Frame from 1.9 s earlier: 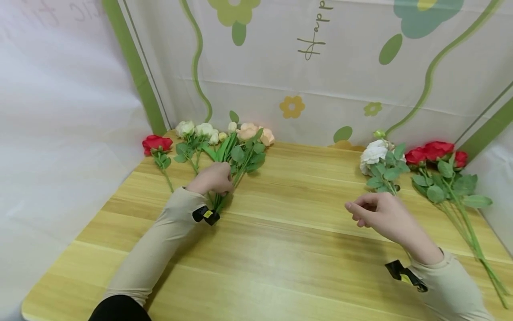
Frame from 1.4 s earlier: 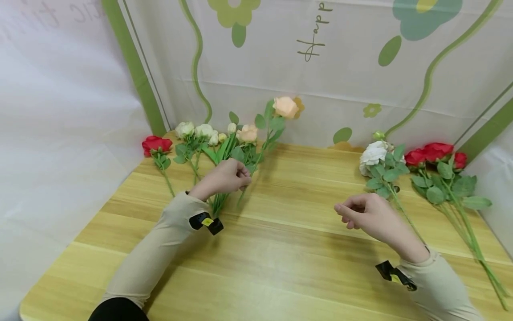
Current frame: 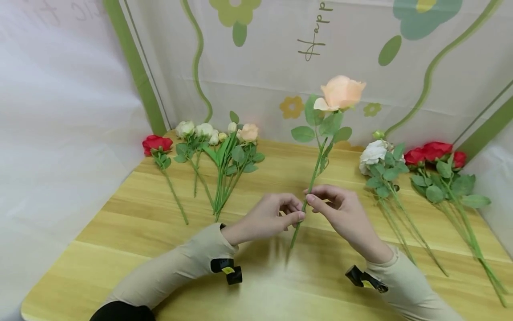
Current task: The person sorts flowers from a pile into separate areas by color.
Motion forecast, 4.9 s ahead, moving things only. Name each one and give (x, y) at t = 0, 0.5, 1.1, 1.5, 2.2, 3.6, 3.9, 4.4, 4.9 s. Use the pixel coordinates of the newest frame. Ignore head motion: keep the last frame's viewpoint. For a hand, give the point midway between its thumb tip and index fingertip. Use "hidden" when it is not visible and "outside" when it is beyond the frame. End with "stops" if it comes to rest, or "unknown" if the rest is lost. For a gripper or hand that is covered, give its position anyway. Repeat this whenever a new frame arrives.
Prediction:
peach rose: (320, 156) (318, 168) (344, 177) (343, 184) (336, 188) stops
left hand: (305, 219) (303, 229) (299, 229) (298, 232) (292, 231) (231, 188) (234, 191) stops
right hand: (309, 197) (319, 198) (347, 193) (347, 198) (347, 198) (336, 202) (335, 203) stops

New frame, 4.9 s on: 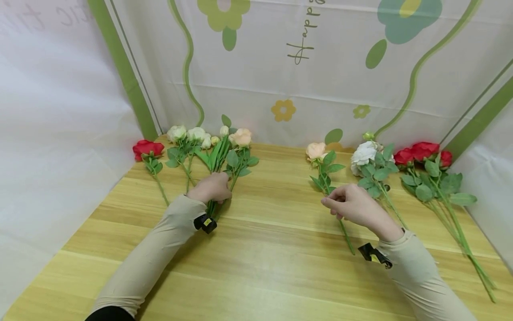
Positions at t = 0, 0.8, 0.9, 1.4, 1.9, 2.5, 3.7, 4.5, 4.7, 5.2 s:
peach rose: (235, 170) (246, 166) (250, 164) (265, 155) (295, 168) (324, 169) (332, 188) (329, 193) stops
left hand: (227, 194) (235, 192) (239, 192) (262, 193) (292, 213) (297, 232) (297, 240) (295, 239) (294, 241) (240, 190)
right hand: (325, 206) (325, 207) (325, 207) (322, 206) (299, 205) (318, 196) (336, 211) (334, 214) (333, 215) (341, 213)

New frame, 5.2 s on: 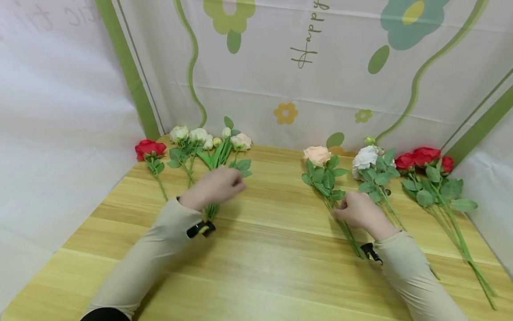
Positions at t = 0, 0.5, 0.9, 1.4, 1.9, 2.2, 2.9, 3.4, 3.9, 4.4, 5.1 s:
yellow tulip: (214, 160) (214, 160) (216, 167) (216, 150) (276, 170) (282, 173) (290, 182) stops
left hand: (242, 191) (209, 188) (206, 186) (214, 162) (277, 190) (284, 199) (251, 191) (217, 179) (210, 183) (208, 189) (204, 178)
right hand: (342, 216) (335, 218) (334, 218) (330, 216) (288, 223) (283, 230) (302, 218) (305, 216) (302, 221) (303, 221) (306, 216)

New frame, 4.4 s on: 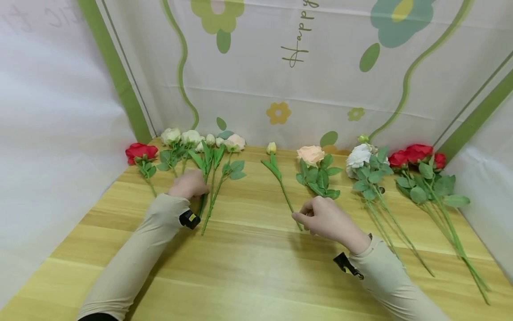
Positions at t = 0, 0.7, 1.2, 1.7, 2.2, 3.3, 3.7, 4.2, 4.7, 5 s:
pale peach rose: (223, 176) (223, 176) (223, 176) (223, 176) (223, 176) (223, 176) (223, 176) (226, 176) (251, 157) (272, 160)
white tulip: (206, 169) (204, 169) (224, 153) (268, 168) (271, 178) (284, 185) stops
left hand: (200, 192) (196, 181) (236, 165) (274, 192) (269, 196) (230, 196) (217, 193) (214, 196) (242, 190) (270, 201)
right hand: (296, 222) (300, 217) (294, 207) (277, 220) (289, 216) (294, 218) (296, 216) (297, 217) (301, 213) (296, 205)

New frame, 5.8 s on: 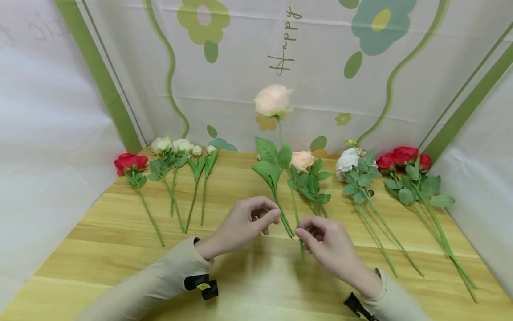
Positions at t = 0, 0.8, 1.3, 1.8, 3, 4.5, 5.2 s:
pale peach rose: (287, 169) (323, 189) (328, 196) stops
white tulip: (205, 182) (205, 182) (205, 182) (205, 182) (202, 181) (260, 180) (266, 177)
left hand: (279, 217) (243, 204) (242, 205) (202, 196) (194, 203) (264, 219) (254, 204)
right hand: (297, 236) (333, 226) (332, 228) (326, 222) (322, 225) (271, 243) (278, 222)

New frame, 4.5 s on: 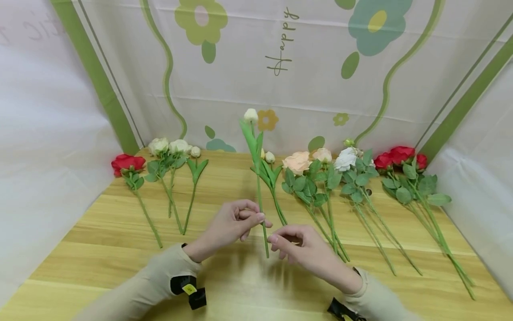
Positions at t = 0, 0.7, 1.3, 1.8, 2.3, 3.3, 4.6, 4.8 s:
white tulip: (259, 179) (265, 177) (273, 187) stops
white tulip: (195, 186) (195, 186) (195, 186) (195, 186) (195, 186) (190, 187) (236, 178) (248, 186)
left hand: (263, 218) (252, 204) (245, 205) (218, 202) (190, 201) (185, 205) (244, 205) (256, 217)
right hand: (270, 243) (276, 222) (287, 215) (290, 228) (303, 235) (302, 236) (288, 240) (280, 238)

